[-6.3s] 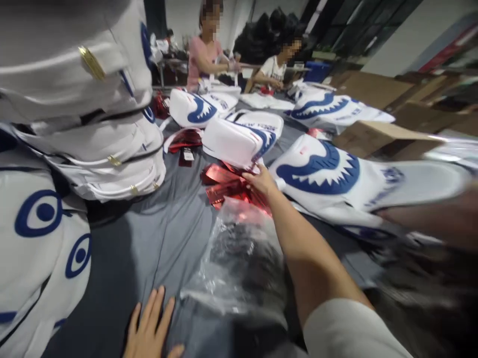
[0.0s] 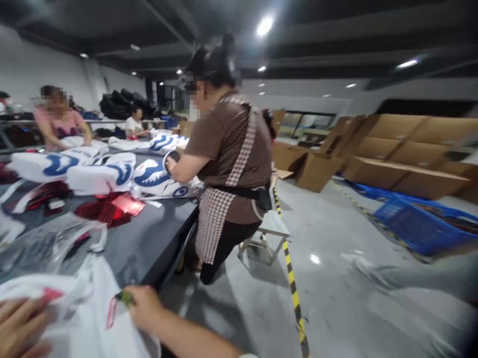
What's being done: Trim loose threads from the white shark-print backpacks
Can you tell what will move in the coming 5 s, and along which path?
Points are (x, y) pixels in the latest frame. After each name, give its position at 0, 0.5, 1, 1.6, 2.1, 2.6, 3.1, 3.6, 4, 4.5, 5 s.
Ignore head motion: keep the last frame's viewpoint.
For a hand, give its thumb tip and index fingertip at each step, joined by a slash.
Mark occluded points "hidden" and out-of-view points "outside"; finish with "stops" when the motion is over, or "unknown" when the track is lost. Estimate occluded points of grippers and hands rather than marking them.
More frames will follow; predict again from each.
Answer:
white shark-print backpack: (75, 323) outside outside outside outside outside outside outside outside outside outside
green pen-shaped tool: (125, 297) (130, 292) (91, 320) (43, 345) outside (123, 294) (117, 281) (105, 287) (103, 285) (104, 285) (100, 284)
right hand: (130, 301)/(121, 297) (122, 283)/(110, 279) (101, 299)/(82, 312) (33, 319)/(38, 314) outside (117, 291)/(112, 280) (99, 294)/(108, 290) (84, 300)/(90, 303) (82, 298)/(90, 301) (85, 295)/(92, 299) (84, 295)/(91, 299)

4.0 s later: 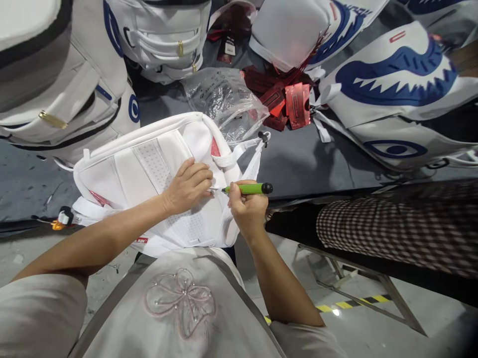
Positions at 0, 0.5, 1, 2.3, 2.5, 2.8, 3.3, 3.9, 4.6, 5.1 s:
white shark-print backpack: (157, 184) (159, 181) (157, 177) (161, 243) (196, 211) (204, 193) (188, 204) (193, 214) (197, 206) (192, 211)
green pen-shaped tool: (249, 189) (248, 188) (245, 184) (211, 219) (197, 213) (199, 204) (213, 145) (223, 145) (222, 148) (223, 149)
left hand: (214, 190)/(208, 186) (215, 191)/(208, 184) (214, 188)/(210, 184) (184, 166)/(204, 113) (192, 157)/(211, 120) (188, 177)/(220, 152) (191, 158)/(203, 130) (189, 164)/(193, 120) (174, 164)/(182, 115) (192, 165)/(203, 122)
right hand: (229, 183)/(230, 189) (231, 182)/(230, 188) (230, 180)/(229, 187) (198, 213)/(186, 199) (183, 212)/(181, 196) (189, 209)/(186, 200) (194, 176)/(211, 138) (205, 172)/(212, 141) (207, 172)/(213, 141) (214, 169)/(219, 140)

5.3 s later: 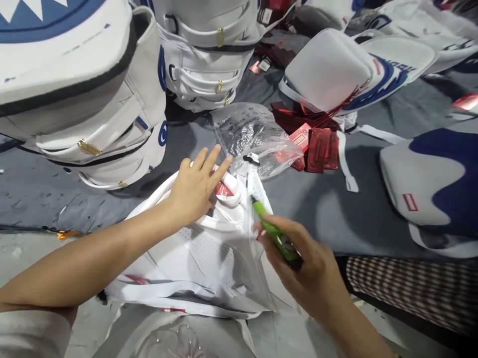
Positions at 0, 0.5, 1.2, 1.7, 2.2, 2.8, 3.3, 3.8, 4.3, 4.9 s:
white shark-print backpack: (202, 254) (203, 250) (204, 253) (196, 272) (199, 270) (199, 264) (201, 266) (199, 264) (194, 265) (193, 263)
green pen-shaped tool: (273, 231) (239, 224) (237, 227) (208, 237) (194, 228) (194, 224) (188, 222) (184, 224) stops
left hand: (212, 201)/(229, 159) (211, 200)/(227, 160) (206, 200)/(225, 160) (166, 217)/(190, 160) (163, 201)/(176, 163) (156, 203)/(178, 164) (153, 202)/(180, 163) (152, 201)/(177, 160) stops
right hand: (262, 233)/(259, 210) (234, 224)/(224, 220) (233, 228)/(221, 222) (204, 239)/(195, 229) (190, 232)/(182, 221) (189, 226)/(181, 214) (184, 223)/(176, 212) (177, 224)/(171, 212) (172, 225)/(168, 214) (172, 224)/(168, 214)

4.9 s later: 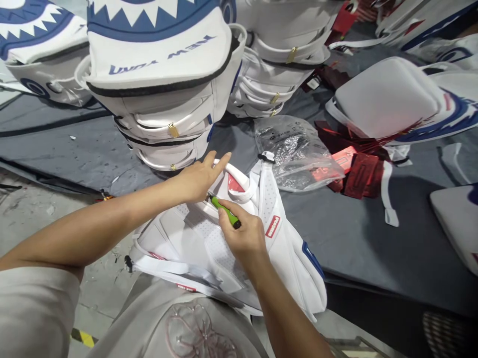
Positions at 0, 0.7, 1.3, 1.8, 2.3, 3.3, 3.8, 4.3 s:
white shark-print backpack: (228, 249) (222, 242) (233, 231) (239, 224) (219, 235) (219, 257) (213, 239) (206, 250)
green pen-shaped tool: (225, 211) (222, 210) hidden hidden hidden (292, 232) (269, 224) hidden
small black card: hidden hidden hidden hidden (294, 177) (250, 208) (210, 202) hidden
left hand: (199, 187)/(228, 154) (199, 185)/(226, 154) (197, 181)/(218, 156) (197, 180)/(217, 156) (201, 182)/(220, 154) (198, 209)/(190, 172) (187, 205)/(185, 176) (182, 202)/(180, 175)
right hand: (219, 209)/(212, 200) (220, 211)/(213, 203) (312, 170)/(318, 164) (282, 174)/(286, 168) (307, 186)/(299, 184) (276, 217)/(263, 212) (223, 210)/(216, 212) (193, 198)/(192, 193)

